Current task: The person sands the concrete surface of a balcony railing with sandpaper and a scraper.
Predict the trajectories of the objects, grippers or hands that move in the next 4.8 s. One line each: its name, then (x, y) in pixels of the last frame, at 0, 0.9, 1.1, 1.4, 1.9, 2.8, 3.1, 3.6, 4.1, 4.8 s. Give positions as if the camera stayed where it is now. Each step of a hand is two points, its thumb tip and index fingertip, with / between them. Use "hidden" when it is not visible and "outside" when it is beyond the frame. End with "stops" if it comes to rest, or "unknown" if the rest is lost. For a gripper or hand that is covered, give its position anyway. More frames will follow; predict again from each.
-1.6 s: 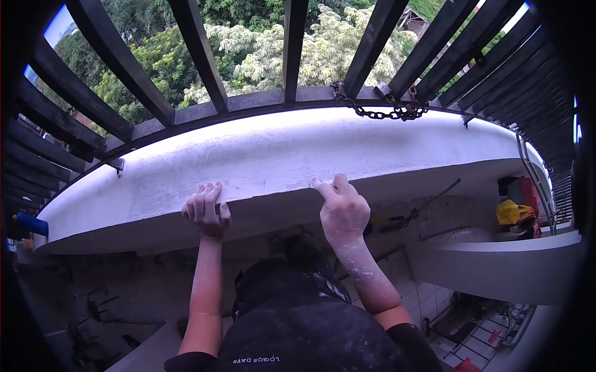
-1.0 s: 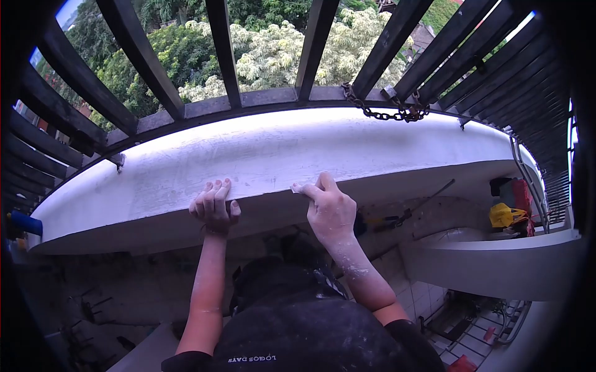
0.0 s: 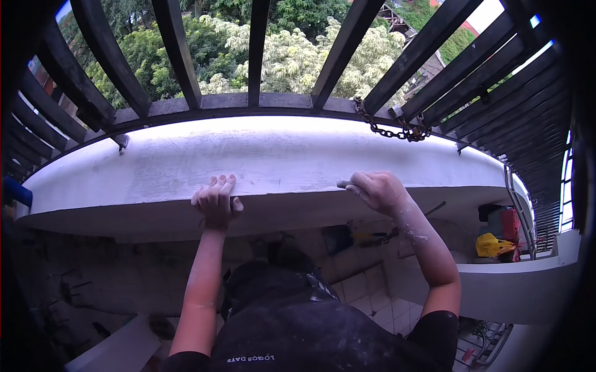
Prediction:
small folded gray sandpaper: (345, 185) (338, 176) (340, 187) (332, 190) (313, 188) (333, 191) (331, 182) (326, 187) (331, 178) (323, 186)
left hand: (237, 195)/(230, 178) (236, 194)/(225, 178) (237, 193)/(225, 177) (237, 193)/(225, 177) (238, 193)/(226, 178) (258, 178)/(252, 145) stops
right hand: (348, 189)/(358, 185) (348, 184)/(351, 177) (353, 190)/(353, 185) (348, 190)/(346, 188) (332, 189)/(333, 187) (343, 193)/(354, 189) (344, 185)/(353, 182) (339, 189)/(346, 184) (341, 180)/(352, 178) (336, 189)/(346, 186)

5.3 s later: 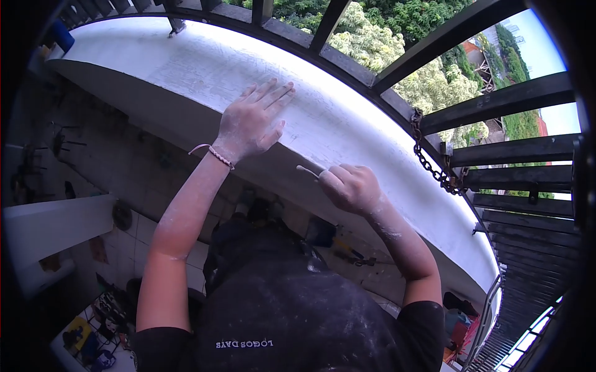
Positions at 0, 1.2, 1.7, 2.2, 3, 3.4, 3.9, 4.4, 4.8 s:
small folded gray sandpaper: (309, 172) (355, 174) (328, 164) (337, 170) (331, 168) (334, 168) (298, 162) (299, 138) (300, 136)
right hand: (322, 178)/(333, 182) (361, 183)/(372, 188) (338, 173)/(351, 177) (344, 177)/(356, 180) (341, 176)/(352, 180) (344, 177)/(354, 179) (312, 172)/(319, 174) (309, 146)/(322, 152) (309, 146)/(318, 153)

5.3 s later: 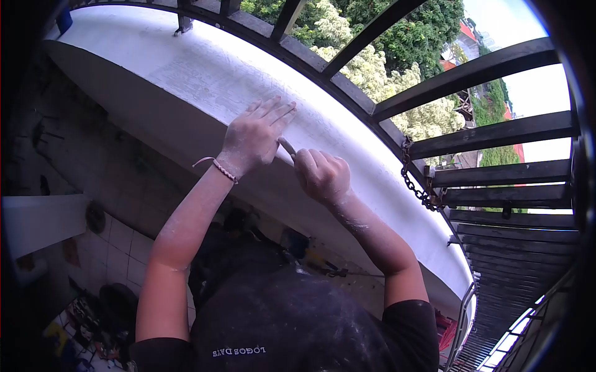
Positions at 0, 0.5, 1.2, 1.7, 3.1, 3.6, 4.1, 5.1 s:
small folded gray sandpaper: (289, 148) (295, 152) (329, 172) (409, 189) (350, 206) (320, 188) (350, 203) (335, 194)
left hand: (275, 136)/(295, 108) (275, 135)/(293, 108) (275, 131)/(290, 99) (313, 166)/(317, 128) (286, 189)/(316, 177) (286, 181)/(312, 177) (289, 177)/(313, 175) (291, 174)/(311, 169)
right hand: (298, 160)/(305, 164) (306, 165)/(314, 169) (333, 181)/(338, 186) (414, 200)/(403, 203) (344, 221)/(355, 206) (319, 210)/(324, 190) (344, 221)/(351, 205) (332, 213)/(339, 196)

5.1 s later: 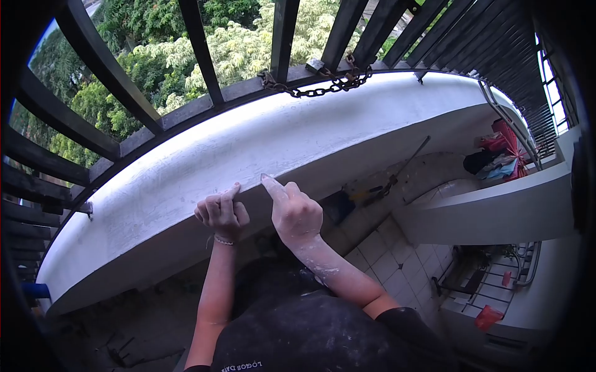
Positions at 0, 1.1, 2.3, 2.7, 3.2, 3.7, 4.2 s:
small folded gray sandpaper: (266, 179) (326, 152) (346, 148) (377, 137) (394, 129) (393, 127) (421, 118)
left hand: (230, 202)/(234, 185) (253, 187)/(264, 177) (295, 145)/(307, 138) (289, 149)/(298, 143) (287, 146)/(293, 139) (288, 151)/(294, 144) (286, 155)/(291, 148)
right hand: (283, 191)/(270, 175) (337, 164)/(329, 148) (354, 162)/(348, 143) (380, 153)/(379, 133) (398, 144)/(396, 126) (398, 140)/(394, 124) (417, 132)/(418, 117)

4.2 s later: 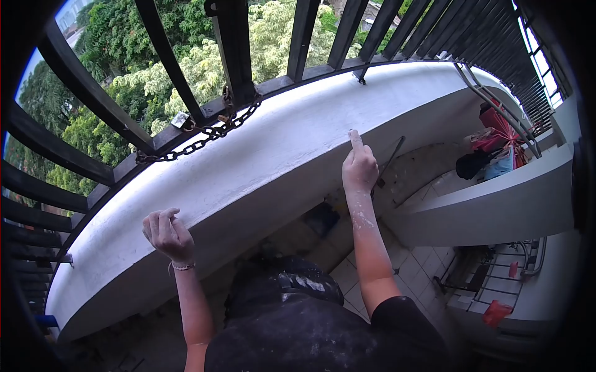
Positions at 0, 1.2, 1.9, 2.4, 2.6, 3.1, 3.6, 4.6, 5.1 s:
small folded gray sandpaper: (353, 134) (253, 180) (160, 240) (148, 245) (133, 250) (124, 264) (106, 276) (92, 299) (90, 291)
left hand: (172, 220)/(176, 212) (110, 285)/(106, 278) (96, 301)/(88, 284) (96, 289)/(88, 286) (95, 290)/(88, 286) (96, 292)/(89, 286) (95, 292)/(89, 287) (94, 295)/(85, 296) (90, 301)/(82, 298)
right hand: (350, 153)/(347, 134) (261, 199)/(251, 178) (174, 253)/(156, 239) (161, 258)/(146, 243) (146, 265)/(130, 250) (134, 275)/(122, 265) (117, 279)/(100, 276) (99, 299)/(89, 297) (100, 297)/(88, 291)

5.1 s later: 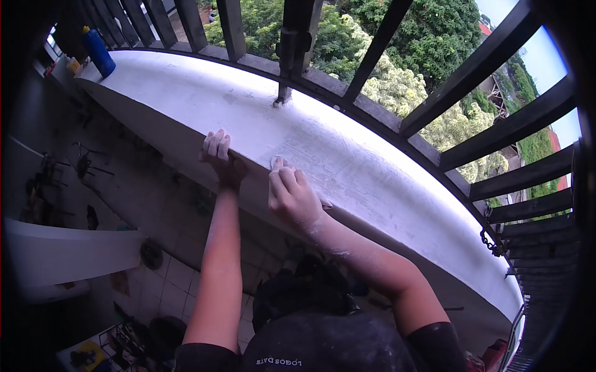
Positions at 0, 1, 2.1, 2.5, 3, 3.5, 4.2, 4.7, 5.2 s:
small folded gray sandpaper: (277, 163) (472, 304) (475, 346) (457, 364) (447, 354) (446, 355) (464, 288) (386, 291) (332, 275)
left hand: (238, 156)/(228, 135) (433, 241)/(442, 211) (485, 287)/(490, 263) (494, 297)/(499, 278) (495, 310)/(501, 297) (486, 305)/(496, 306) (382, 219)/(382, 188) (379, 238)/(381, 255) (238, 296)/(240, 291)
right hand: (282, 185)/(279, 163) (470, 308)/(475, 302) (472, 350)/(477, 345) (455, 366)/(458, 364) (444, 355)/(450, 352) (443, 356)/(447, 354) (460, 293)/(465, 287) (384, 296)/(386, 292) (336, 279)/(336, 276)

